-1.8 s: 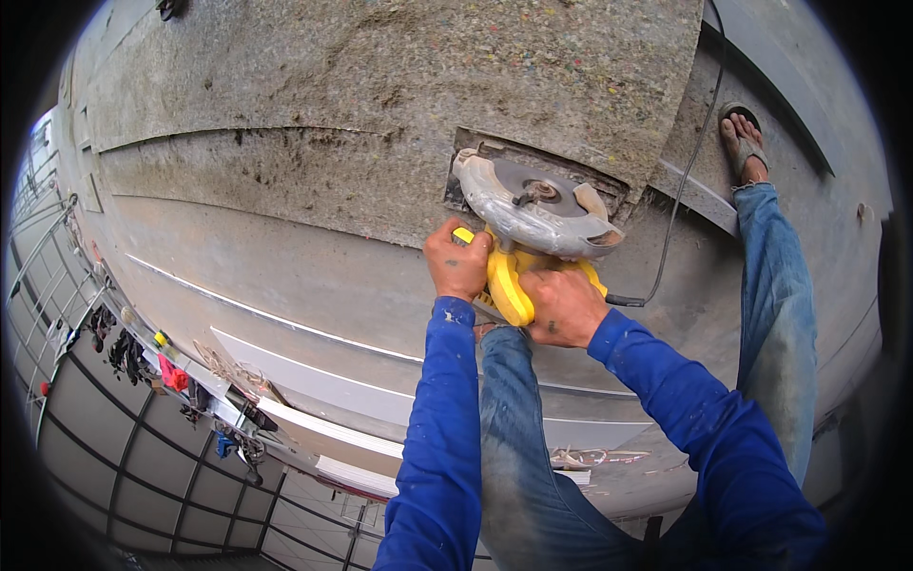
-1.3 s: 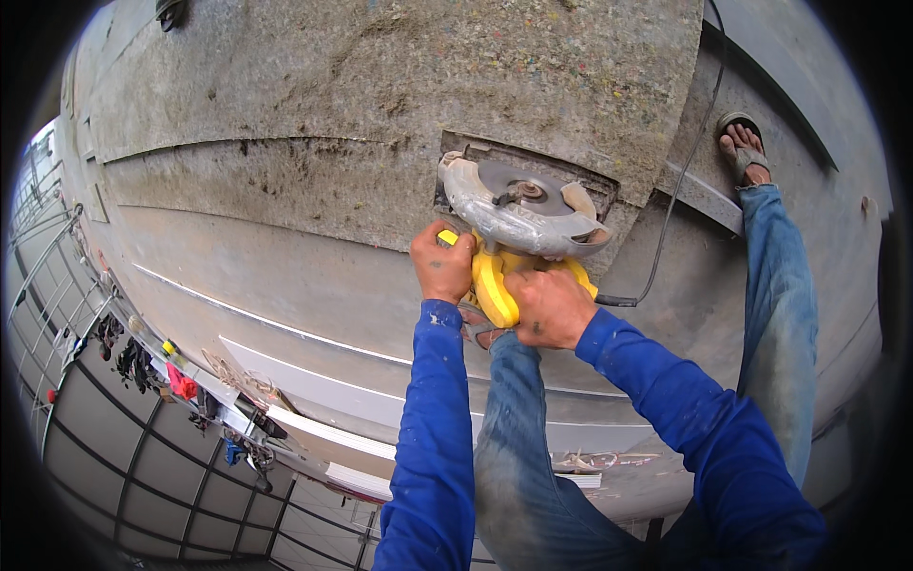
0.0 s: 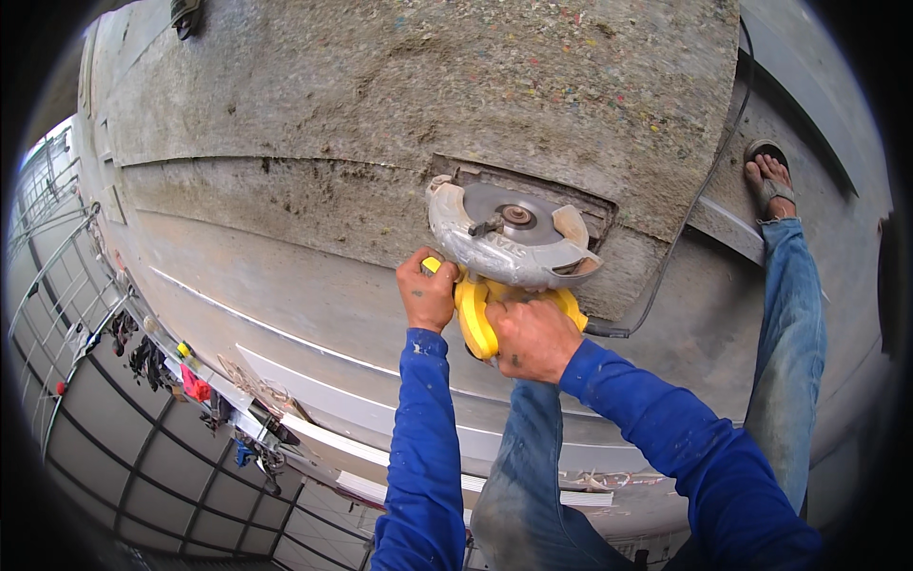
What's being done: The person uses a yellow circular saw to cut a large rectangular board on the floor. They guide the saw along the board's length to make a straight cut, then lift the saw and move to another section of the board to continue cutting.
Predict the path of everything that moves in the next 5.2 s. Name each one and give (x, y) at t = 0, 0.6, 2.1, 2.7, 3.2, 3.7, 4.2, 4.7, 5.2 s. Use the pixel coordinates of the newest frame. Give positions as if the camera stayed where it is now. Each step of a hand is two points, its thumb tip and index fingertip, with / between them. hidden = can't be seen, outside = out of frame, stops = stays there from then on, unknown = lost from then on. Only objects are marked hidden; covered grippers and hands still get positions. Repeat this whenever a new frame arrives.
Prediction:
yellow circular saw: (509, 258) (494, 253) (461, 244) (451, 240) (445, 238) (439, 232) (431, 229) stops
left hand: (446, 264)/(447, 268) (434, 262)/(432, 266) (403, 249)/(404, 252) (392, 247)/(395, 251) (385, 241)/(391, 247) (379, 238)/(383, 242) (370, 233)/(375, 240) stops
right hand: (508, 346)/(505, 326) (486, 346)/(490, 322) (459, 327)/(458, 308) (449, 323)/(448, 304) (446, 320)/(443, 300) (437, 315)/(434, 297) (425, 311)/(424, 291) stops

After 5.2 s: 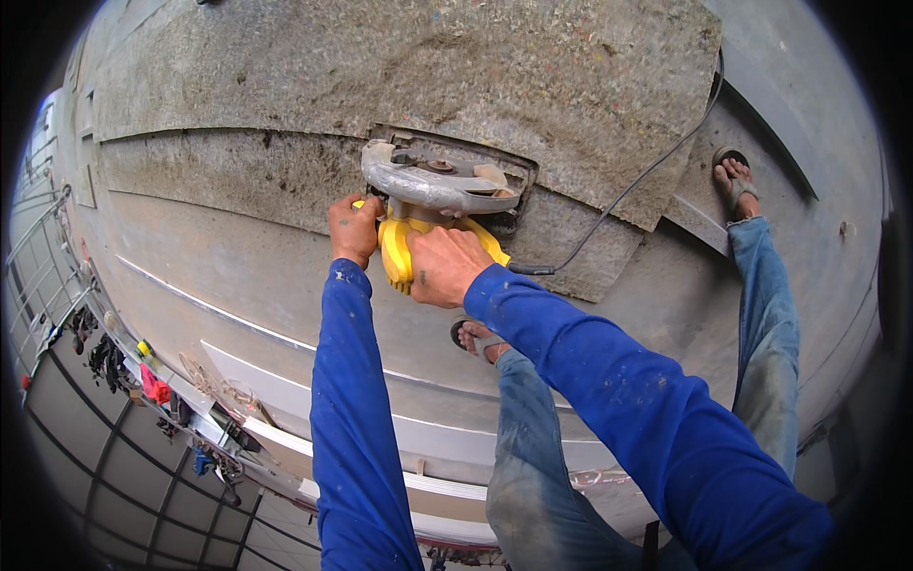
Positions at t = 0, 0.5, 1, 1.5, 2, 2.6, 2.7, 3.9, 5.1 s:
yellow circular saw: (437, 204) (375, 293) (825, 261) hidden hidden hidden hidden hidden hidden
left hand: (374, 203)/(378, 212) (304, 341)/(310, 343) (780, 277)/(725, 239) (434, 499)/(429, 491) (684, 477)/(682, 465) outside/(597, 569) outside/(609, 563) (840, 428)/(836, 420) unknown
right hand: (426, 280)/(428, 258) (406, 429)/(401, 407) (811, 395)/(811, 348) unknown

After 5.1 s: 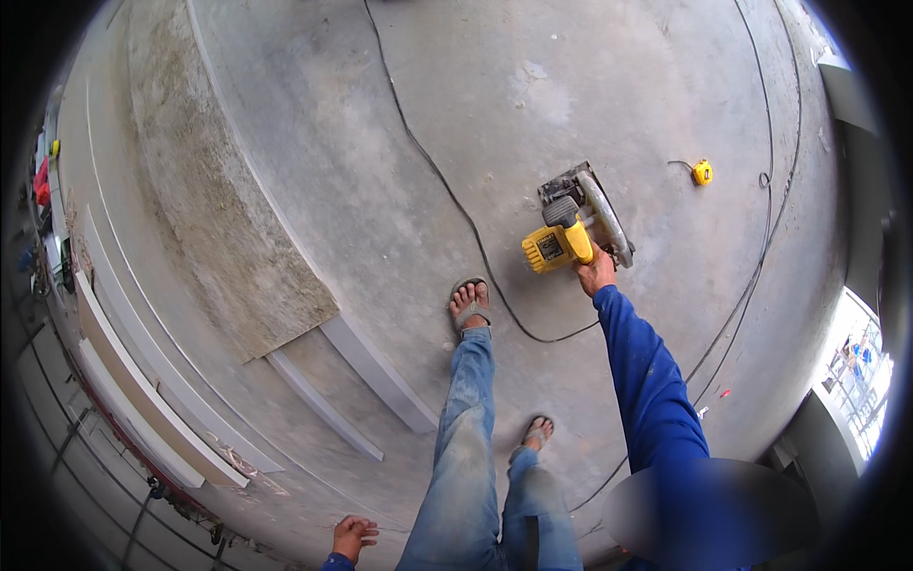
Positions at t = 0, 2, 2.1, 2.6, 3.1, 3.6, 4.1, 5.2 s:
yellow circular saw: (576, 224) (612, 289) stops
clear safety glasses: hidden hidden hidden hidden hidden (768, 452) (729, 434) (742, 449)

